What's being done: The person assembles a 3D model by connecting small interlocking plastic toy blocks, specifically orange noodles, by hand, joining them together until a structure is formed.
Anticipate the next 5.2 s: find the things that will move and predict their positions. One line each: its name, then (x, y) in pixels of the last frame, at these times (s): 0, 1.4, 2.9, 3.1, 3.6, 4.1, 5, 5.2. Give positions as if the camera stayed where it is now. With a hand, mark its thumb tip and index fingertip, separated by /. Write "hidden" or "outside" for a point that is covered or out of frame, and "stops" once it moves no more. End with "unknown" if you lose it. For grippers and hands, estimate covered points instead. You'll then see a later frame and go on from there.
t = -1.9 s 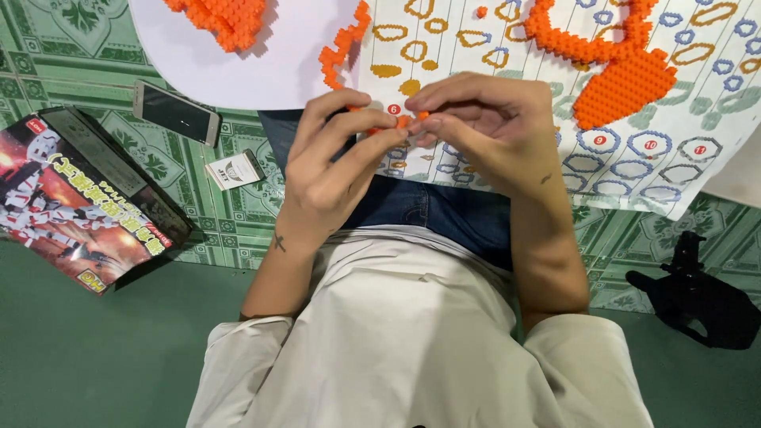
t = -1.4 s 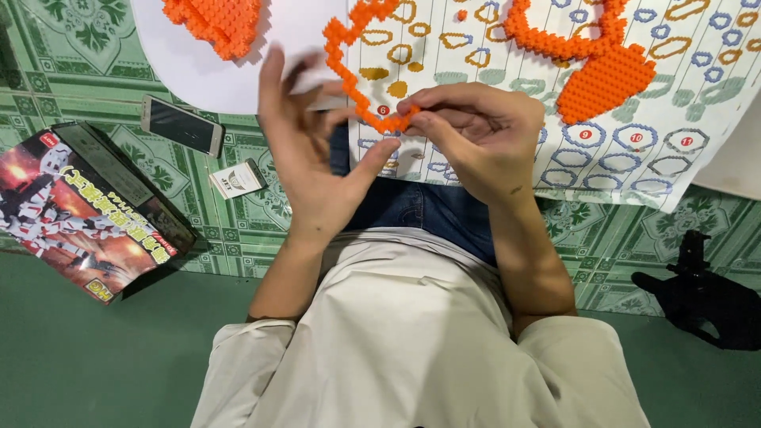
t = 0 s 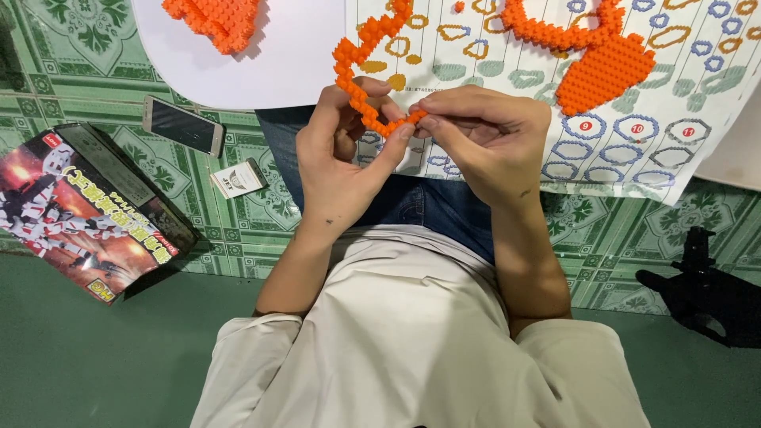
curved orange block chain: (344, 65) (371, 101) (345, 81) (344, 83) (351, 84) (345, 112) (374, 91) (373, 83)
left hand: (408, 124)/(383, 95) (413, 144)/(401, 106) (413, 156)/(392, 109) (413, 159)/(392, 109) (413, 154)/(392, 108) (405, 143)/(386, 108) (360, 94)/(352, 79) (359, 89)/(351, 75)
right hand: (421, 116)/(426, 106) (420, 131)/(424, 121) (427, 145)/(428, 139) (427, 146)/(428, 144) (424, 150)/(430, 152) (410, 149)/(421, 138) (427, 41)/(413, 43) (416, 45)/(404, 27)

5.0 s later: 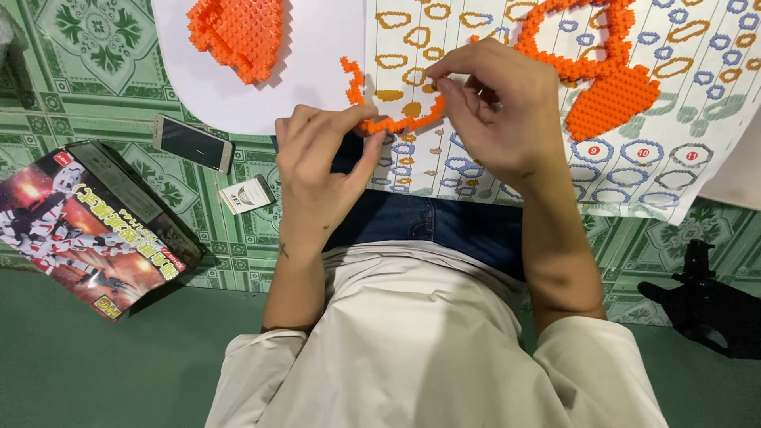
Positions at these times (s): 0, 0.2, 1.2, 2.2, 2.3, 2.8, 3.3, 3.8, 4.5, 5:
curved orange block chain: (394, 124) (392, 115) (376, 93) (405, 82) (408, 85) (399, 99) (404, 108) (400, 108) stops
small orange block: hidden hidden hidden outside outside (466, 69) hidden hidden (438, 68) (436, 73)
left hand: (380, 125)/(373, 112) (377, 121)/(371, 108) (422, 72)/(424, 38) (426, 76)/(419, 43) (426, 78)/(419, 45) (433, 89)/(424, 52) (434, 98)/(433, 64) stops
right hand: (445, 78)/(431, 80) (434, 81)/(424, 65) (440, 82)/(433, 70) outside outside (473, 88)/(463, 75) (450, 89)/(453, 75) (454, 85)/(458, 74) (443, 89)/(444, 80) (442, 88)/(443, 80)

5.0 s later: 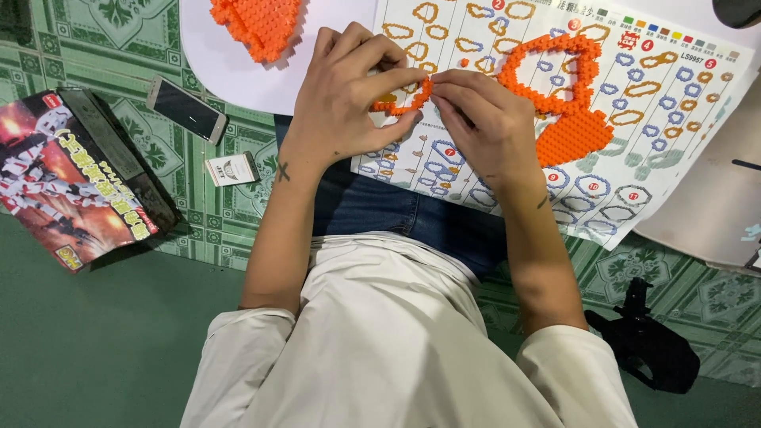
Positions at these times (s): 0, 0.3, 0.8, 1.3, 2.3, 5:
curved orange block chain: (390, 108) (390, 110) (391, 105) (394, 107) (416, 92) (420, 58)
left hand: (421, 101)/(424, 73) (421, 104)/(424, 74) (426, 106)/(422, 74) (426, 102)/(424, 70) (411, 100)/(419, 97) outside
right hand: (432, 96)/(434, 89) (433, 96)/(434, 88) (442, 95)/(435, 88) (435, 103)/(435, 83) (437, 85)/(436, 62) unknown

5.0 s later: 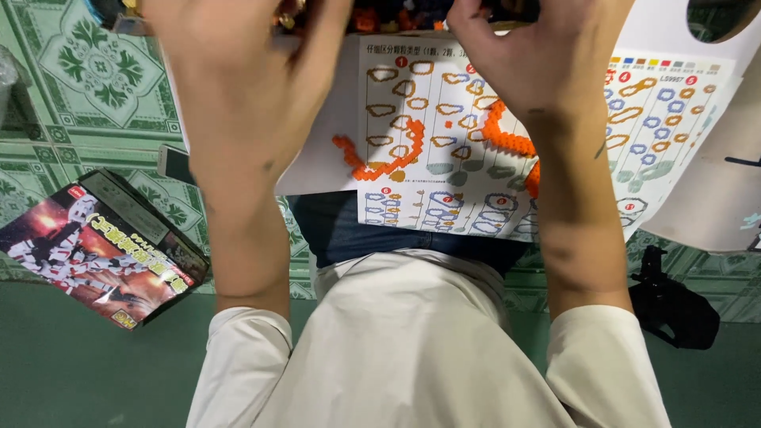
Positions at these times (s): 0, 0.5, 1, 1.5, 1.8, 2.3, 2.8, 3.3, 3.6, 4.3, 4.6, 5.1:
curved orange block chain: (380, 169) (380, 169) (380, 169) (366, 136) (371, 141) (362, 143) (355, 134) (358, 121) (353, 115) (355, 118) (357, 124) (364, 128)
small orange block: hidden hidden hidden (476, 159) (456, 157) (443, 159) (432, 160) (421, 162) (398, 166) (396, 166) (397, 166) hidden
left hand: outside/(304, 13) (396, 163)/(394, 158) (445, 174)/(435, 166) (384, 147)/(402, 144) (396, 156)/(405, 160) (385, 155)/(390, 157) (385, 165)/(396, 167) (387, 169)/(387, 165) (376, 165)/(384, 164) stops

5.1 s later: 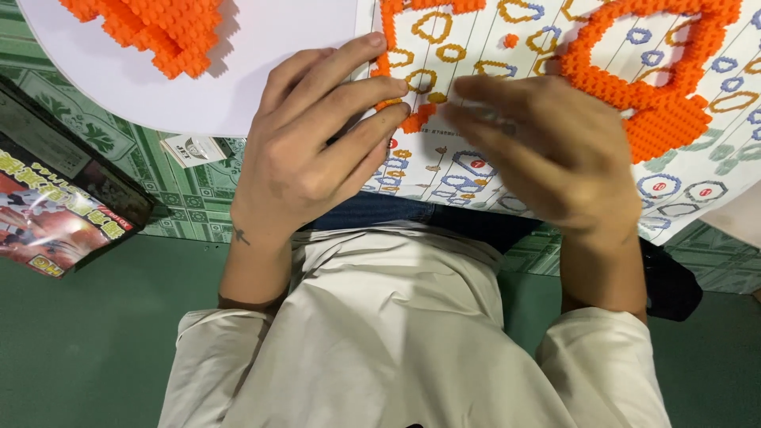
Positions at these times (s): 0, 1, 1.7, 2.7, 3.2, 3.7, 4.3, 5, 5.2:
curved orange block chain: (388, 26) (386, 22) (387, 29) (387, 29) (387, 31) (385, 29) (389, 122) (390, 101) (391, 100)
small orange block: hidden (462, 114) (432, 105) (429, 107) (427, 107) hidden hidden hidden hidden
left hand: (391, 112)/(396, 111) (421, 111)/(419, 114) (414, 113)/(409, 124) (409, 109)/(403, 125) (411, 111)/(405, 123) (416, 117)/(412, 122) (402, 165)/(419, 151) (372, 103)/(369, 103) (370, 101)/(371, 100)
right hand: (460, 115)/(451, 109) (474, 117)/(470, 109) (453, 114)/(437, 104) (453, 104)/(438, 108) (446, 113)/(434, 107) (447, 116)/(438, 105) (432, 123)/(439, 64) (428, 92)/(433, 49) (428, 90)/(435, 52)

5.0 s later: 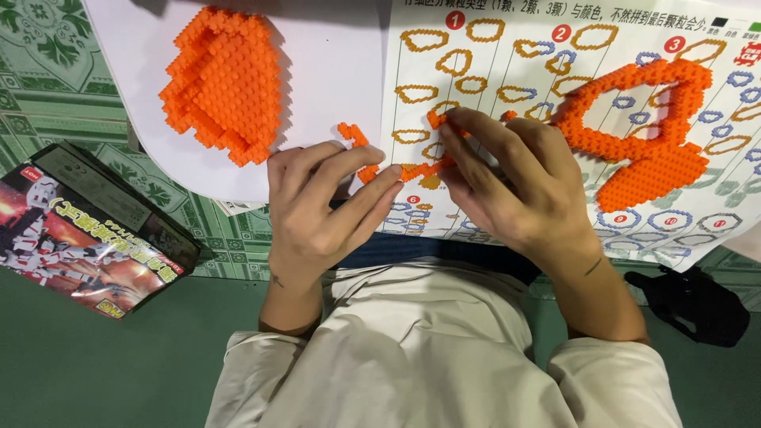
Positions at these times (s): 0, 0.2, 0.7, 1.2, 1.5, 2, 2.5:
right hand: (443, 161)/(445, 131) (442, 160)/(446, 132) (441, 165)/(446, 129) (440, 166)/(444, 129) (439, 167)/(444, 130) (440, 166)/(445, 131) (555, 132)/(555, 133)

